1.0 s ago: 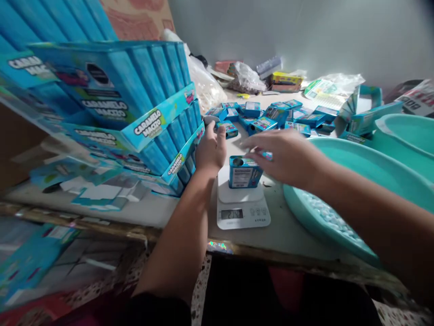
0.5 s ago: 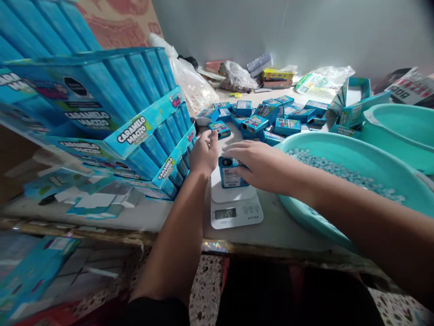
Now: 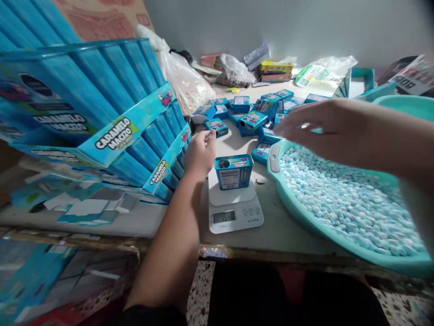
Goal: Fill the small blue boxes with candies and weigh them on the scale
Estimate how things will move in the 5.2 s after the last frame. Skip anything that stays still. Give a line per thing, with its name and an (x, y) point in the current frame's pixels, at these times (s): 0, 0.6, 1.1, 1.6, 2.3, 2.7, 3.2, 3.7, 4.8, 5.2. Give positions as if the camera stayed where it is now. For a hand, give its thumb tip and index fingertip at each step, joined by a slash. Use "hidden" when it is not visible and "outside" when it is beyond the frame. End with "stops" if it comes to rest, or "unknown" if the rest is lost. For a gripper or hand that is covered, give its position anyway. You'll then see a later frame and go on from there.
small blue candy box with round opening: (234, 172) (234, 172) (239, 172) (312, 159) (226, 168) (222, 174) stops
left hand: (214, 131)/(216, 137) (193, 139)/(206, 141) (244, 183)/(233, 174) (295, 166)/(325, 154) (231, 176)/(215, 164) (220, 185)/(205, 160) (202, 189)/(184, 178) (203, 178)/(192, 162) (190, 168)/(192, 167) (181, 168)/(186, 166)

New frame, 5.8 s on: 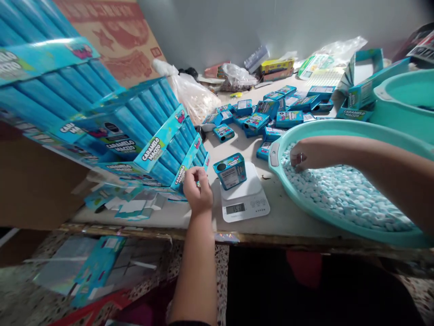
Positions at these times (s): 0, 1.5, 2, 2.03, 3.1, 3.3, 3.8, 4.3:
small blue candy box with round opening: (231, 172) (225, 185) (162, 168) (135, 159) (91, 126) (82, 122) (92, 118) (123, 133)
left hand: (200, 170)/(203, 171) (238, 192)/(213, 159) (164, 181)/(150, 145) (133, 173)/(115, 132) (115, 127)/(68, 92) (113, 109)/(59, 89) (104, 91)/(64, 85) (149, 125)/(100, 101)
right hand: (298, 169)/(294, 170) (290, 169)/(289, 166) stops

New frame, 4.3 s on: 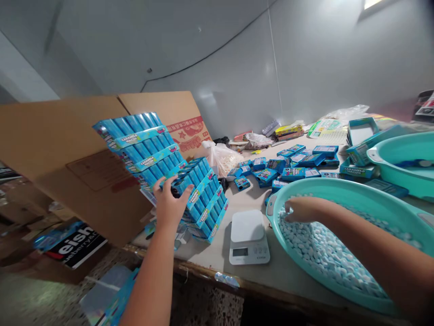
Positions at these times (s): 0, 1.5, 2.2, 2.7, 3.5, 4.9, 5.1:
handful of round blue caps: hidden hidden outside (338, 153) (306, 171) hidden (279, 179)
round blue cap: hidden hidden hidden hidden hidden (213, 179) (154, 153)
right hand: (288, 219)/(288, 214) (416, 148)/outside outside (333, 150)/(348, 167) (295, 180)/(296, 188) unknown

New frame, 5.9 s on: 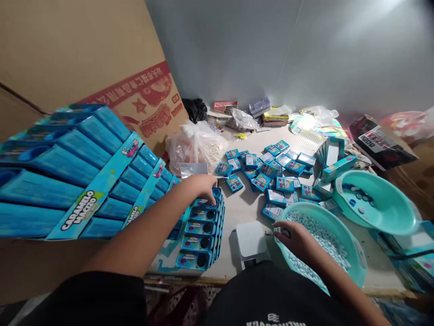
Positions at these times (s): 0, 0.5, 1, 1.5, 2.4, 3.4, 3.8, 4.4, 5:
handful of round blue caps: (283, 232) (279, 225) hidden hidden hidden (274, 247) (265, 241) (281, 231) hidden
round blue cap: hidden hidden (251, 237) (220, 226) hidden (210, 215) stops
round blue cap: hidden hidden hidden hidden hidden (269, 245) (245, 237) (204, 226) (207, 228)
left hand: (212, 205)/(214, 190) (223, 203)/(224, 186) (261, 243)/(258, 240) (228, 221)/(228, 221) (220, 226)/(211, 214) (271, 244)/(268, 240) (239, 239)/(238, 230) (205, 225)/(195, 211) (273, 243)/(277, 235)
right hand: (274, 232)/(271, 230) (264, 224)/(267, 222) (259, 241)/(251, 240) (254, 240)/(249, 224) (274, 234)/(269, 228) (281, 262)/(256, 243) (268, 249)/(252, 244) (279, 237)/(268, 233) (279, 242)/(266, 241)

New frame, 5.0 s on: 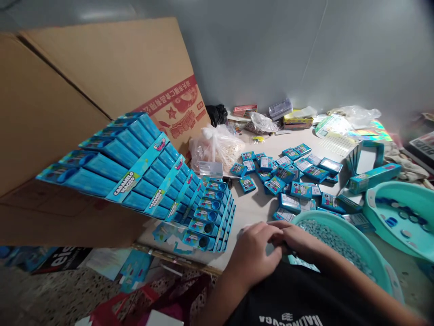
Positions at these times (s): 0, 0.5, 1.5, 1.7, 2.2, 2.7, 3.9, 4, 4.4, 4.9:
round blue cap: hidden (257, 236) (211, 230) (209, 230) (209, 230) (208, 230) (208, 230) (208, 230) hidden hidden
left hand: (270, 240)/(275, 233) (258, 237)/(262, 227) (211, 229)/(198, 214) (207, 229)/(197, 213) (212, 219)/(208, 208) (244, 238)/(250, 227) (209, 245)/(207, 248) (208, 248)/(206, 251) unknown
right hand: (278, 241)/(266, 239) (260, 235)/(250, 234) (286, 221)/(280, 209) (289, 224)/(281, 209) (284, 216)/(279, 207) (245, 208)/(249, 211) (336, 219)/(340, 224) (350, 227)/(357, 236) outside/(433, 287) (433, 277)/(429, 269)

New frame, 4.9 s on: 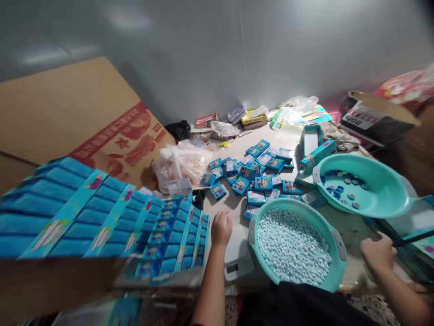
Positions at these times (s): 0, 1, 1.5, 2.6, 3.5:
small blue box: (218, 192) (228, 212) (234, 215) stops
small blue box: hidden (224, 168) (221, 180) (226, 185) hidden
small blue box: hidden (213, 160) (213, 160) (222, 166) (227, 166)
small blue box: hidden (230, 154) (230, 154) (232, 159) (256, 169)
left hand: (227, 216)/(229, 210) (226, 195)/(227, 192) (226, 197)/(227, 199) (222, 170)/(220, 168) (232, 168)/(230, 166)
right hand: (366, 230)/(364, 224) (220, 171)/(221, 161) (229, 179)/(221, 175) (231, 163)/(235, 157) (258, 174)/(256, 168)

